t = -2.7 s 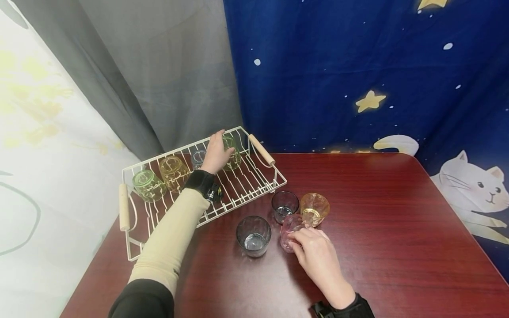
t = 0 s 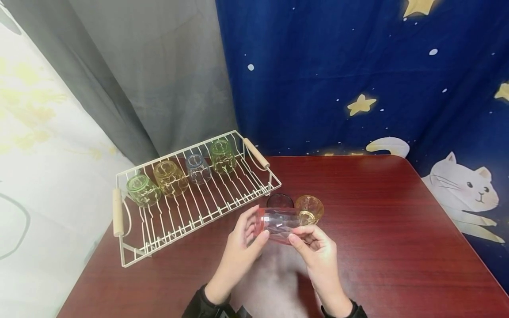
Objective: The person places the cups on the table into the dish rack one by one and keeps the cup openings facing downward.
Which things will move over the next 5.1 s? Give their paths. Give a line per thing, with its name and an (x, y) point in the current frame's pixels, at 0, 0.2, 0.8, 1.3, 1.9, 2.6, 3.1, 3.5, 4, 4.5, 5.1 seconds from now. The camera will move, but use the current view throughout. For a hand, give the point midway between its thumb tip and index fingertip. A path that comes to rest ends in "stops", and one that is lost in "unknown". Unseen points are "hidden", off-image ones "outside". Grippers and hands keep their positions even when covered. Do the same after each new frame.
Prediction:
pink glass cup: (278, 224) (276, 224) (267, 220) (243, 207) (188, 201) (148, 216) (147, 221) (151, 225) stops
amber glass cup: (309, 210) (309, 210) (309, 210) (309, 210) (309, 210) (308, 211) (308, 210) (309, 210) (309, 210) (316, 204) (303, 199)
left hand: (268, 218) (265, 218) (257, 212) (235, 197) (184, 193) (144, 205) (143, 215) (148, 220) (149, 221) (154, 210) (203, 202)
right hand: (296, 235) (294, 237) (286, 239) (291, 228) (303, 212) (305, 213) (304, 216) (305, 216) (306, 216) (312, 206) (308, 203)

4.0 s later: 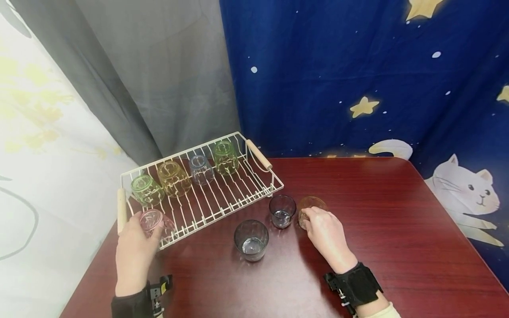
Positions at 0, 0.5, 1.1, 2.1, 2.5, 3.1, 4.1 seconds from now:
amber glass cup: (312, 211) (318, 205) (305, 199) (280, 212) (276, 213) (273, 212) (208, 192)
left hand: (152, 220) (158, 209) (206, 202) (268, 208) (268, 208) (264, 203) (203, 183)
right hand: (308, 217) (314, 207) (311, 204) (296, 222) (292, 224) (289, 226) (281, 218)

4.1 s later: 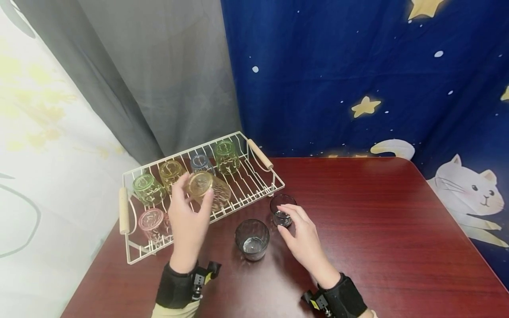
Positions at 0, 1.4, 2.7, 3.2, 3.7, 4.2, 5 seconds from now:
amber glass cup: (208, 190) (189, 208) (183, 209) stops
small dark gray glass cup: (282, 209) (284, 209) (286, 197) (287, 199) (282, 205) (280, 207) (278, 209)
left hand: (204, 182) (189, 201) (230, 194) (258, 197) (267, 201) stops
right hand: (282, 217) (280, 216) (292, 207) (301, 208) (298, 213) (296, 217) (293, 221)

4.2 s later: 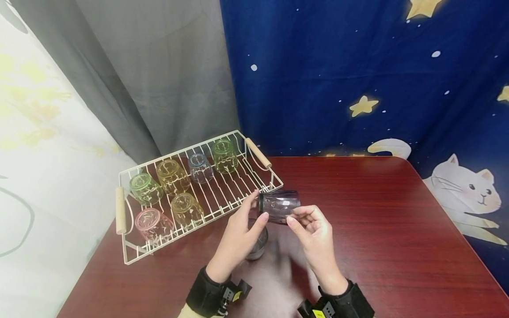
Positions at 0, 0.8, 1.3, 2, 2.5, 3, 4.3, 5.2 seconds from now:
small dark gray glass cup: (279, 207) (277, 209) (271, 207) (224, 184) (211, 183) (214, 188) (216, 192) (215, 193)
large dark gray glass cup: (258, 246) (258, 246) (258, 246) (258, 246) (258, 246) (249, 233) (254, 230) (267, 207)
left hand: (268, 201) (265, 201) (260, 198) (220, 175) (211, 178) (217, 183) (218, 184) (250, 190)
right hand: (295, 216) (292, 220) (287, 222) (268, 229) (245, 250) (244, 254) (254, 242) (280, 216)

